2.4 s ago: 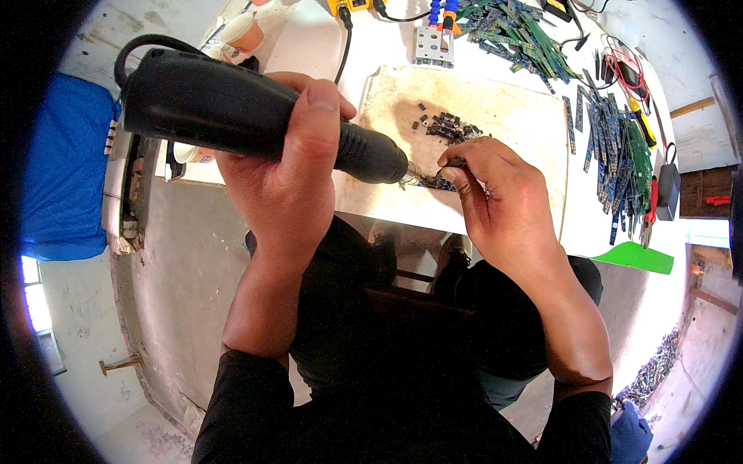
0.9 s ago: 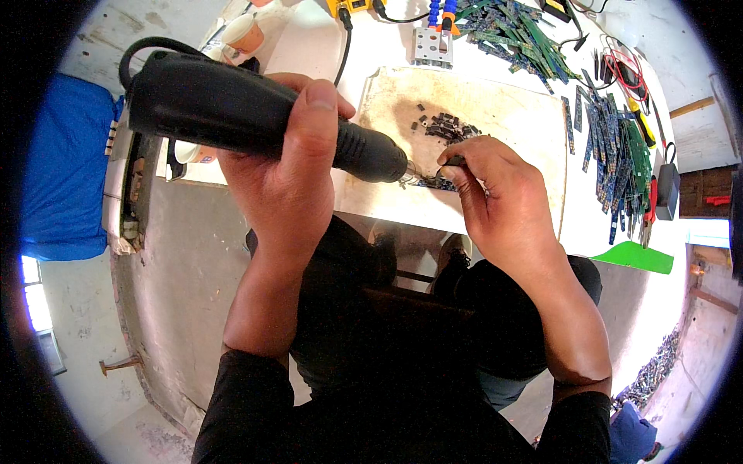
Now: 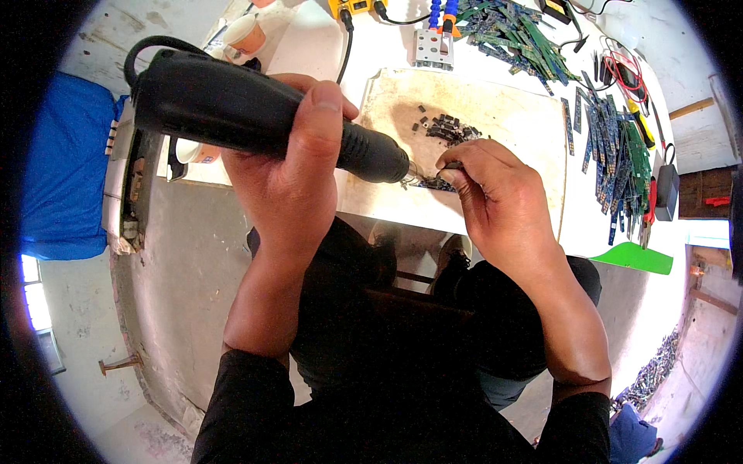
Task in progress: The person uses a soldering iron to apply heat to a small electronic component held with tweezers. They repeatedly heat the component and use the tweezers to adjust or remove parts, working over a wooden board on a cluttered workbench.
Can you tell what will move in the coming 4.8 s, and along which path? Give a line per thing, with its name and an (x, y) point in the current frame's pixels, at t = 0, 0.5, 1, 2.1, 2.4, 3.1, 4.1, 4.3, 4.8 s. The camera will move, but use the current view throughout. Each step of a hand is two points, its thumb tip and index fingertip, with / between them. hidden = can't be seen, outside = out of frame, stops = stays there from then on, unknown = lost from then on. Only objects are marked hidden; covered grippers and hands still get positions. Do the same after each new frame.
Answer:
black hot air gun: (269, 117) (270, 117) (269, 118) (268, 116) (258, 138) (247, 145) (252, 145) (258, 147) (274, 155)
black tweezers: (450, 167) (451, 168) (451, 168) (477, 164) (472, 176) (465, 174) (469, 169) (474, 164) (480, 162)
left hand: (329, 94)/(327, 92) (326, 91)/(328, 92) (327, 92)/(328, 91) (315, 86)/(315, 91) (297, 92)/(286, 97) (303, 95)/(301, 122) (291, 97)/(290, 117) (307, 97)/(305, 122) (343, 109)/(321, 119)
right hand: (465, 182)/(452, 161) (466, 182)/(451, 161) (466, 183)/(452, 161) (482, 172)/(485, 158) (475, 181)/(478, 170) (468, 181)/(468, 171) (473, 174)/(476, 165) (481, 168)/(482, 160) (487, 165)/(490, 156)

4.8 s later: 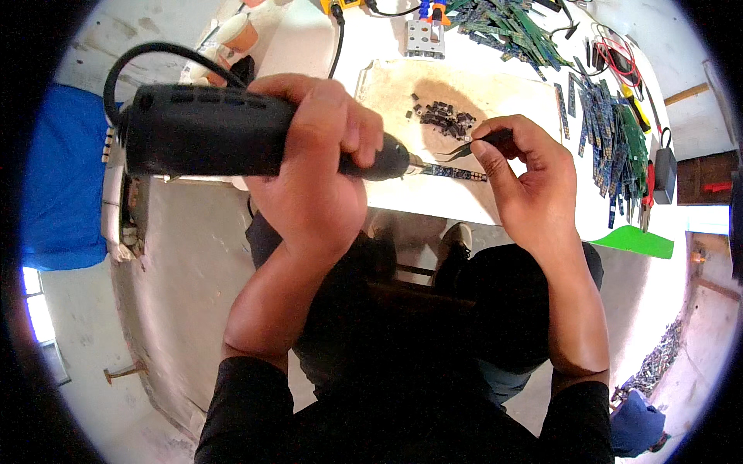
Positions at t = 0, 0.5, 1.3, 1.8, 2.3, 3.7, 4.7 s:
black hot air gun: (267, 138) (286, 142) (331, 113) (325, 112) (323, 121) (310, 128) (331, 113)
black tweezers: (475, 145) (510, 115) (516, 104) stops
left hand: (334, 90)/(313, 102) (328, 94)/(317, 110) (394, 78)/(368, 76) (387, 81)/(361, 81) (388, 83)/(360, 78) (373, 92)/(344, 85) (399, 83)/(372, 76)
right hand: (482, 147)/(484, 139) (516, 116)/(515, 113) (521, 107)/(520, 107) stops

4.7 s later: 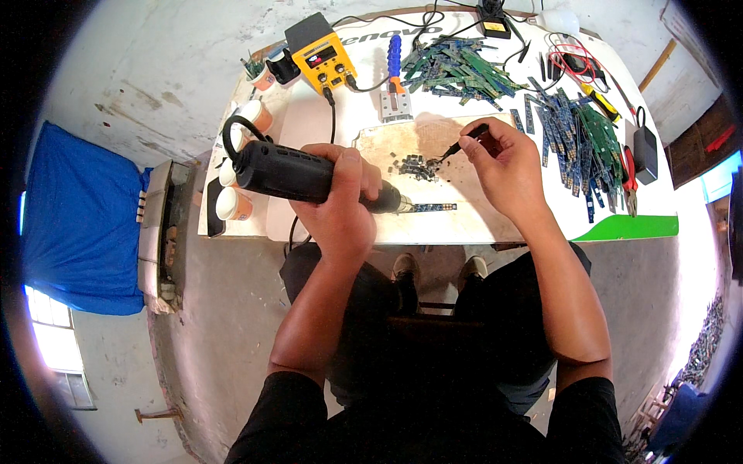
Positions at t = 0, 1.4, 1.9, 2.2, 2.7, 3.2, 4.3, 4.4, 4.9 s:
black hot air gun: (319, 181) (313, 189) (321, 187) (330, 185) (342, 183) (331, 181) (310, 193) (303, 195) (296, 194)
black tweezers: (463, 142) (462, 142) (442, 182) (451, 173) (458, 158) (457, 159) (441, 174) (432, 184) (420, 197)
left hand: (355, 155)/(339, 155) (347, 163)/(329, 160) (359, 159)/(343, 160) (366, 159)/(351, 162) (378, 156)/(360, 155) (368, 156)/(354, 158) (346, 168)/(330, 169) (340, 167)/(326, 167) (335, 167)/(320, 170)
right hand: (466, 142)/(467, 142) (464, 144)/(466, 141) (444, 188)/(444, 183) (453, 175)/(454, 170) (459, 162)/(461, 156) (459, 161)/(461, 155) (443, 177)/(442, 170) (439, 189)/(435, 181) (428, 199)/(420, 193)

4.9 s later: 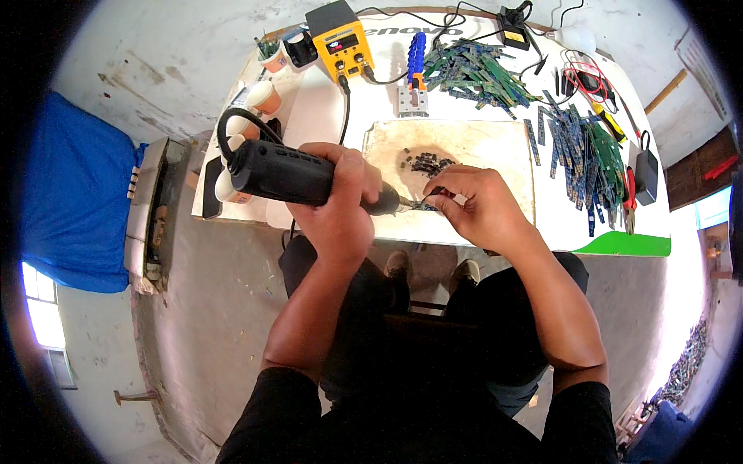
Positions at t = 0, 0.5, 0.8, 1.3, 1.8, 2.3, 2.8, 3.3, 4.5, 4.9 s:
right hand: (440, 198)/(433, 192) (438, 204)/(435, 198) (438, 204)/(435, 197) (438, 203)/(435, 198) (437, 204)/(434, 198) (448, 190)/(445, 183) (441, 201)/(433, 193) (447, 191)/(444, 183) (445, 196)/(442, 189) (444, 196)/(441, 189)

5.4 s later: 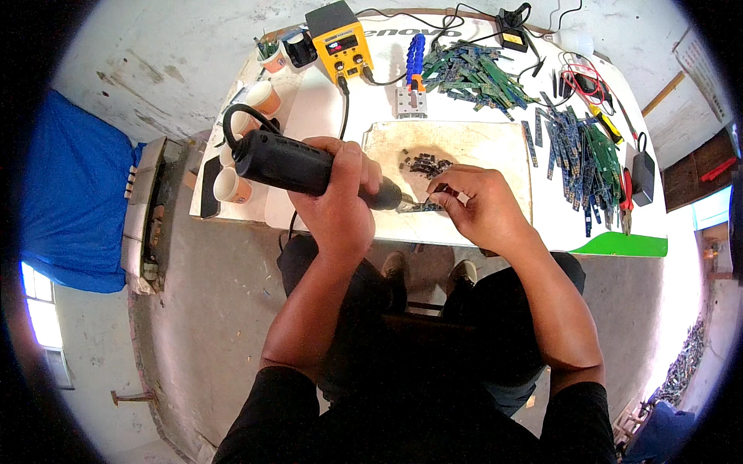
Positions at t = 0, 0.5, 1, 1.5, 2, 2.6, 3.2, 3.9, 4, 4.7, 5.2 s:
black hot air gun: (318, 172) (319, 170) (312, 172) (324, 174) (326, 173) (325, 171) (325, 171) (360, 159) (364, 154) stops
black tweezers: (435, 191) (435, 190) (439, 185) (450, 179) (443, 188) (442, 189) (444, 185) (482, 177) (484, 173) (478, 187) (473, 189)
left hand: (355, 149)/(339, 151) (355, 148)/(340, 149) (347, 146)/(334, 144) (359, 148)/(346, 146) (361, 148)/(346, 147) (358, 146)/(347, 144) (357, 145)/(344, 143) (403, 142)/(392, 146) (411, 139)/(398, 142) (413, 134)/(399, 138) (413, 133)/(402, 138)
right hand: (441, 196)/(436, 189) (442, 195)/(437, 187) (445, 191)/(441, 182) (453, 187)/(451, 176) (449, 197)/(444, 187) (449, 197)/(445, 188) (449, 192)/(445, 183) (486, 179)/(487, 170) (489, 177)/(490, 168) (481, 191)/(481, 183) (477, 194)/(477, 186)

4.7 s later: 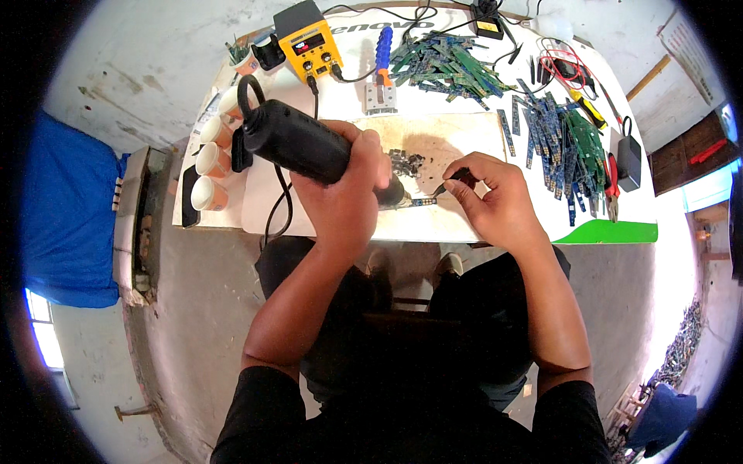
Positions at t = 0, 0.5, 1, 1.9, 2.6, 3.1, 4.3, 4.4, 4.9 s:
black hot air gun: (323, 157) (326, 152) (330, 153) (326, 153) (321, 155) (320, 154) (320, 155) (322, 153) (343, 157)
black tweezers: (450, 181) (445, 183) (447, 183) (447, 183) (438, 187) (438, 187) (441, 177) (440, 166) (461, 179)
left hand: (373, 133)/(359, 137) (374, 131)/(363, 137) (383, 139)/(366, 138) (375, 133)/(361, 136) (371, 132)/(356, 134) (369, 133)/(356, 135) (365, 132)/(356, 138) (367, 130)/(358, 138) (388, 134)/(377, 139)
right hand: (454, 186)/(453, 177) (450, 188)/(449, 180) (453, 188)/(453, 183) (452, 188)/(452, 179) (441, 194)/(440, 184) (441, 195)/(440, 185) (443, 182)/(443, 171) (444, 172)/(444, 162) (465, 184)/(466, 176)

